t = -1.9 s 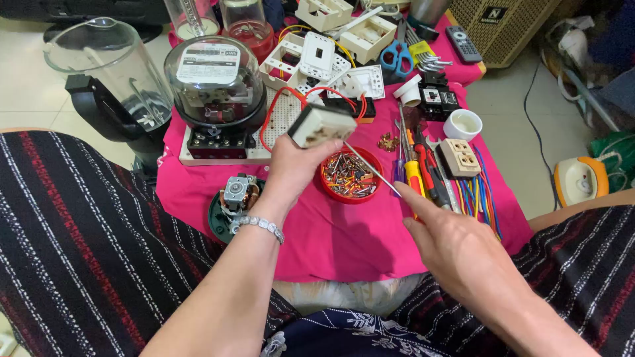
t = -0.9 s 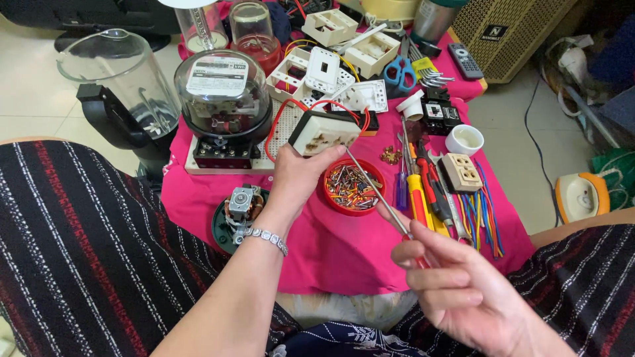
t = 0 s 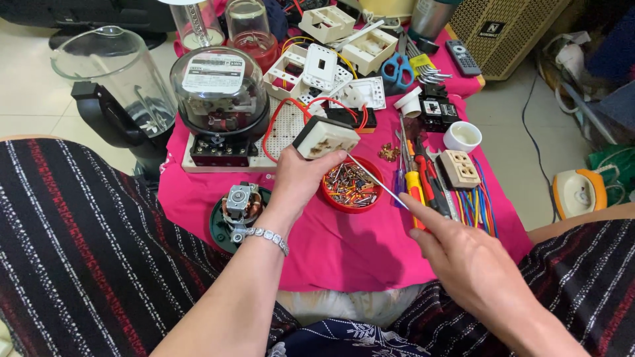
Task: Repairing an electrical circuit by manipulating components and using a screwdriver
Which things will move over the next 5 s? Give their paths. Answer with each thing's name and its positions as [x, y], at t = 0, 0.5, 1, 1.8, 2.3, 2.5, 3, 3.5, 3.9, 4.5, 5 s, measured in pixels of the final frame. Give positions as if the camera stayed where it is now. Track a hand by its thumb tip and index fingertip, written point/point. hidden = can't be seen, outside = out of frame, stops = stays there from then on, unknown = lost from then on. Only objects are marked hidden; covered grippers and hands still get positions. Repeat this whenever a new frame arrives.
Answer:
long red-handled screwdriver: [405, 205] [403, 206] [399, 218] [403, 211] [406, 207] [406, 212] [407, 205] [409, 206] [411, 209] [407, 212] [411, 222]
scorched cream socket cover: [329, 140] [328, 137] [326, 133] [322, 131] [320, 130] [321, 129] [321, 131] [323, 131] [325, 131] [327, 131] [337, 138]
black socket base with red wires: [308, 127] [304, 124] [301, 120] [297, 119] [295, 119] [295, 116] [296, 118] [298, 117] [300, 117] [305, 117] [317, 124]
left hand: [339, 156]/[334, 146] [338, 153]/[330, 150] [335, 150]/[327, 146] [333, 146]/[327, 144] [332, 145]/[325, 143] [333, 144]/[327, 139] [333, 145]/[330, 138] [333, 144]/[326, 145] [336, 147]/[327, 146] [344, 150]/[320, 145] [356, 156]/[338, 147]
right hand: [419, 238]/[408, 202] [416, 240]/[406, 200] [405, 236]/[389, 214] [407, 232]/[394, 197] [416, 230]/[404, 202] [425, 210]/[402, 218] [421, 222]/[405, 212] [425, 214]/[407, 240] [421, 219]/[398, 222] [407, 213]/[398, 207] [400, 200]/[388, 212]

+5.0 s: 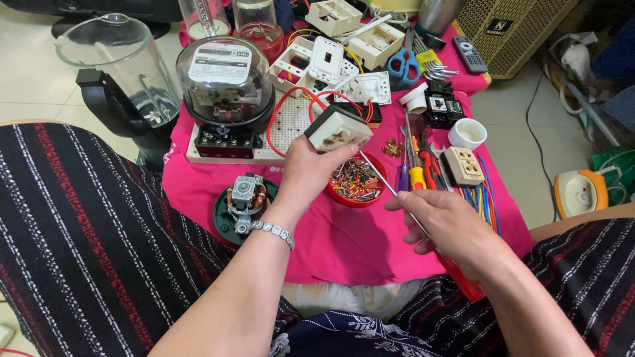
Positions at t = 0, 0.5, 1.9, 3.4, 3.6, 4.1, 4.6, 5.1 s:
long red-handled screwdriver: [414, 217] [417, 215] [393, 169] [391, 175] stops
black socket base with red wires: [322, 117] [323, 118] [333, 122] [334, 123] [333, 123] [329, 121] [320, 114] [320, 113]
left hand: [360, 151]/[342, 141] [367, 149]/[343, 144] [369, 148]/[344, 146] [369, 150]/[343, 148] [369, 149]/[342, 149] [365, 143]/[338, 147] [361, 135]/[338, 139] [363, 135]/[339, 140]
right hand: [403, 195]/[391, 207] [401, 200]/[395, 204] [366, 153]/[368, 156] [362, 153]/[368, 164] [366, 155]/[368, 163] [360, 158]/[364, 163] [360, 161]/[363, 165] [359, 162]/[361, 168]

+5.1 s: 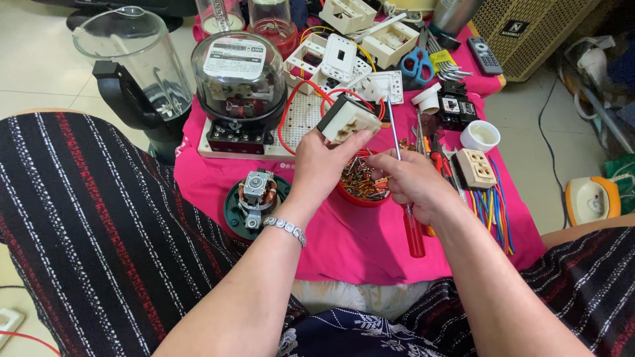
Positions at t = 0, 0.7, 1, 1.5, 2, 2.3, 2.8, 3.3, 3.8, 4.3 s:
long red-handled screwdriver: [404, 178] [401, 179] [402, 179] [401, 179] [400, 180] [399, 181] [432, 171] [417, 184] [418, 174] [413, 170]
scorched cream socket cover: [352, 122] [353, 124] [355, 123] [354, 123] [355, 123] [354, 122] [340, 113] [344, 113] [363, 124] [404, 133]
black socket base with red wires: [334, 109] [335, 110] [336, 110] [336, 108] [337, 109] [336, 110] [317, 102] [320, 103] [345, 117] [384, 135]
left hand: [377, 133]/[352, 137] [377, 132]/[351, 138] [379, 133]/[351, 140] [380, 132]/[352, 139] [378, 132]/[353, 138] [377, 132]/[353, 138] [359, 116]/[339, 130] [358, 117]/[342, 130] [385, 134]/[356, 125] [406, 150]/[386, 117]
right hand: [372, 159]/[373, 166] [371, 160]/[372, 166] [370, 160]/[372, 167] [371, 162]/[373, 167] [369, 162]/[370, 168] [367, 163]/[368, 168] [403, 155]/[404, 158] [380, 182]/[384, 179] [405, 117]/[381, 142] [403, 119]/[392, 129]

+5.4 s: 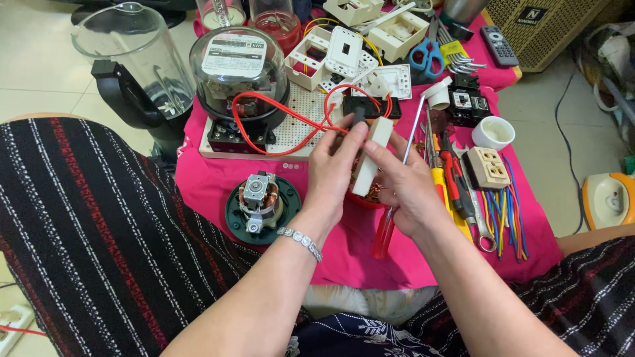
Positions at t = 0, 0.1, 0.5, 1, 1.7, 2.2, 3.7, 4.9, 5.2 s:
long red-handled screwdriver: [401, 178] [405, 178] [418, 178] [435, 169] [445, 214] [426, 246] [413, 203] [426, 202] [426, 210]
scorched cream socket cover: [372, 157] [381, 150] [408, 143] [416, 145] [421, 119] stops
black socket base with red wires: [355, 129] [348, 126] [342, 123] [340, 127] [330, 125] [331, 131] [338, 133] [350, 133] [354, 133]
left hand: [365, 124]/[358, 119] [356, 122]/[349, 116] [312, 95]/[352, 93] [328, 103]/[339, 111] [319, 116]/[328, 123] [323, 125]/[326, 121] [333, 126]/[337, 126] [346, 135]/[343, 134] [351, 137]/[350, 137]
right hand: [368, 143]/[380, 130] [384, 135]/[387, 128] [432, 119]/[396, 131] [420, 145]/[422, 145] [417, 197]/[410, 211] [418, 248]/[404, 249] [441, 200]/[409, 194] [435, 207]/[424, 207] [431, 221]/[426, 215]

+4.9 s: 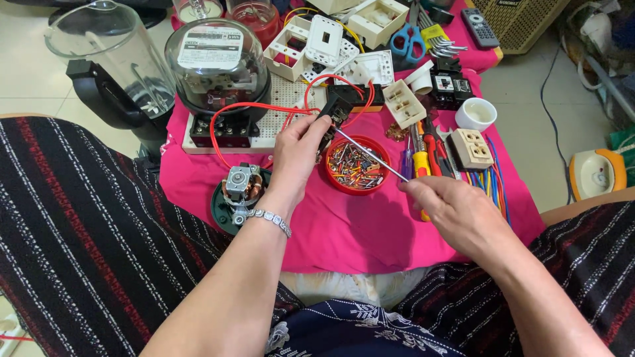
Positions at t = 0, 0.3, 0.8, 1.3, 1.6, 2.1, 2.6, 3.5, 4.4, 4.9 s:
long red-handled screwdriver: [410, 183] [408, 192] [403, 190] [397, 186] [408, 186] [394, 181] [389, 183] stops
black socket base with red wires: [332, 119] [336, 119] [340, 121] [339, 119] [331, 114] [316, 111] stops
left hand: [327, 120]/[326, 121] [333, 122]/[332, 123] [339, 127]/[338, 125] [337, 126]/[338, 123] [328, 118]/[329, 117] [316, 114]/[317, 113] stops
right hand: [417, 188]/[408, 190] [415, 202]/[411, 197] [408, 198]/[403, 191] [400, 194]/[396, 191] [407, 192]/[409, 187] [397, 171]/[398, 166] [458, 167]/[463, 177] [428, 158]/[447, 175] [431, 141]/[423, 138] [411, 136]/[441, 130]

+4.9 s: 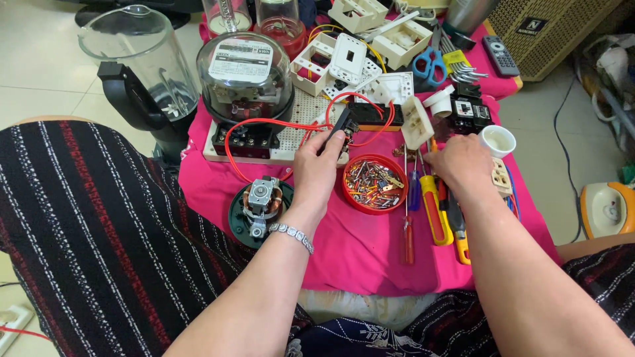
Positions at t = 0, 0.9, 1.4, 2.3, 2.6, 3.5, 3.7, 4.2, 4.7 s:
black socket base with red wires: [342, 127] [349, 134] [361, 138] [368, 132] [366, 131] [377, 139] [376, 137] [373, 136] [366, 135]
small orange screwdriver: [434, 148] [384, 162] [391, 159] [392, 163] [419, 146] [400, 146] [395, 152] [387, 154] [380, 157]
left hand: [339, 135]/[339, 134] [344, 134]/[342, 135] [356, 135]/[352, 135] [360, 136]/[357, 135] [358, 140]/[360, 134] [382, 147]/[369, 141] [378, 145]/[371, 141] [372, 140]/[365, 140] [365, 139]/[363, 139]
right hand: [428, 157]/[459, 152] [404, 175]/[384, 154] [406, 168]/[392, 157] [403, 164]/[388, 154] [400, 154]/[396, 147] [390, 156]/[392, 149] [383, 158]/[387, 149] [382, 157]/[382, 153] [379, 157]/[382, 155]

